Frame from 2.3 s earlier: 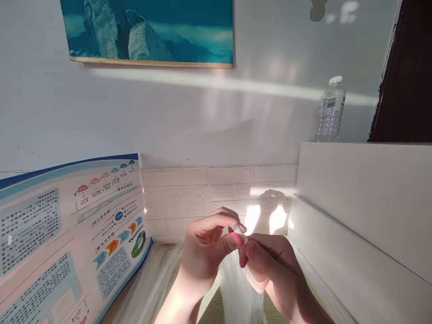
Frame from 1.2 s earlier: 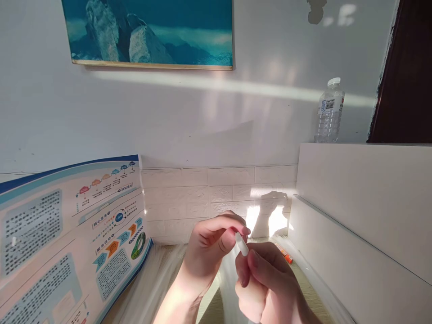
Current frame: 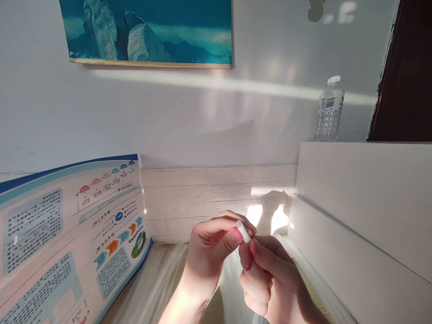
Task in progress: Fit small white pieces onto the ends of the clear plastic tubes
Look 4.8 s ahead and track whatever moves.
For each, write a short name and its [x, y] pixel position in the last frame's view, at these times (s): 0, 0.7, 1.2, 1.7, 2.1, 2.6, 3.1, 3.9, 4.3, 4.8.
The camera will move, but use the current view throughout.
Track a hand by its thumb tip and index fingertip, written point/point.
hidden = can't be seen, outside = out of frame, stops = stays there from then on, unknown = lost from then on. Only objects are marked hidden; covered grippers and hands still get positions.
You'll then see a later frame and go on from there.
clear plastic tube with white tip: [247, 238] [245, 228] [246, 230] [256, 237] [253, 231] [241, 227] [236, 224] [231, 224] [230, 222] [234, 232]
left hand: [247, 231]/[252, 241] [246, 223]/[248, 228] [242, 222]/[248, 224] [243, 232]/[248, 232] [230, 221]/[232, 218] [220, 215]/[220, 214] [209, 209]/[207, 207] [208, 210]/[204, 207] [208, 214]/[216, 213] [220, 218]/[224, 216]
right hand: [254, 239]/[250, 270] [250, 227]/[249, 254] [251, 229]/[251, 254] [245, 242]/[243, 243] [245, 234]/[242, 236] [249, 239]/[253, 249] [261, 244]/[267, 249] [267, 217]/[262, 219] [280, 210]/[268, 200] [310, 202]/[301, 198]

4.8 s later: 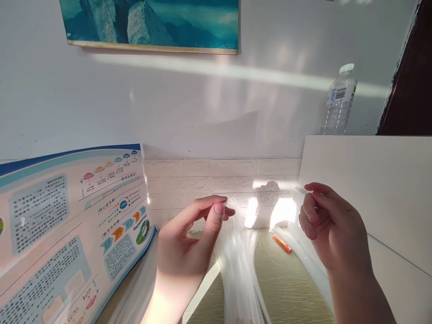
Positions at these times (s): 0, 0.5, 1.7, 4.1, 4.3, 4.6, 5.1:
clear plastic tube with white tip: [236, 221] [237, 225] [251, 237] [238, 245] [238, 244] [239, 248] [249, 247]
left hand: [222, 206]/[226, 205] [228, 213]/[232, 213] [245, 229]/[257, 247] [242, 226]/[246, 244] [241, 226]/[246, 242] [240, 229]/[247, 244] [241, 244]/[242, 250]
right hand: [314, 194]/[305, 189] [302, 198]/[293, 195] [257, 237]/[237, 220] unknown

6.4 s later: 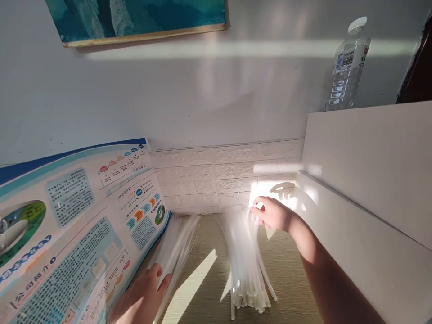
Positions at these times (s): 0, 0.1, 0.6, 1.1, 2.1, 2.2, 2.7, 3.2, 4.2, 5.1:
clear plastic tube with white tip: hidden [171, 257] [171, 251] [202, 222] [237, 197] [236, 195] [240, 192] [236, 198] [238, 199] [237, 194]
right hand: [253, 209]/[255, 210] [253, 209]/[255, 209] [252, 209]/[253, 210] [225, 224]/[219, 199] [242, 197]/[243, 218] [240, 198]/[243, 218] [245, 199]/[245, 213] [244, 202]/[251, 215] [241, 200]/[243, 215] [247, 201]/[245, 213]

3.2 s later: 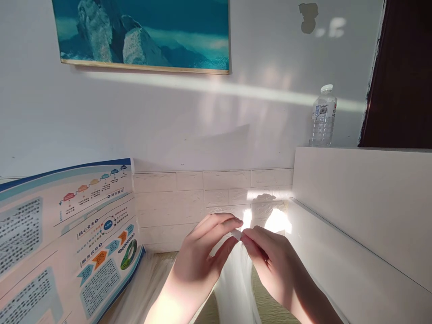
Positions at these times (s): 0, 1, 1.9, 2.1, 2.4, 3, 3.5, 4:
clear plastic tube with white tip: [240, 236] [238, 237] [237, 230] [238, 227] [238, 231] [241, 248] [240, 266] [265, 292]
left hand: [234, 237]/[244, 228] [239, 241]/[249, 238] [243, 230]/[242, 222] [244, 227]/[239, 214] [246, 229]/[245, 220] [245, 247]/[248, 246] [243, 254]/[248, 269] [242, 245]/[249, 238]
right hand: [247, 240]/[256, 257] [245, 238]/[247, 258] [251, 239]/[249, 255] [252, 238]/[251, 255] [251, 238]/[249, 256] [253, 253]/[252, 284] [246, 262]/[245, 281] [249, 248]/[246, 275]

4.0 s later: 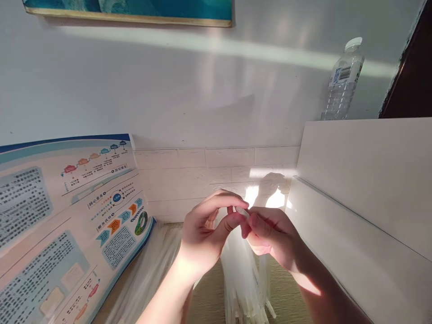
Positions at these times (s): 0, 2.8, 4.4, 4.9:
clear plastic tube with white tip: [262, 257] [272, 266] [272, 266] [267, 269]
clear plastic tube with white tip: hidden hidden [179, 263] [185, 243]

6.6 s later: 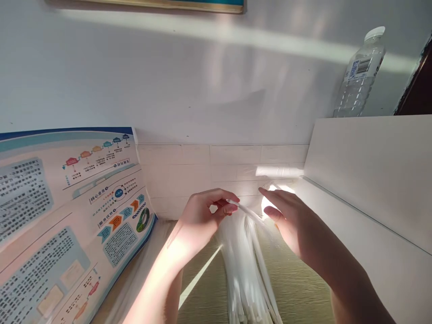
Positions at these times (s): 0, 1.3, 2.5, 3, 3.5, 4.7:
clear plastic tube with white tip: [251, 214] [248, 214] [255, 201] [258, 199] [258, 203] [251, 215]
left hand: [236, 203]/[239, 204] [242, 211]/[248, 215] [255, 200]/[254, 196] [258, 199]/[257, 212] [258, 202]/[262, 214] [253, 217]/[253, 213]
right hand: [265, 210]/[257, 195] [258, 221]/[274, 233] [260, 207]/[254, 218] [263, 205]/[260, 221] [264, 206]/[262, 226] [255, 226]/[271, 245]

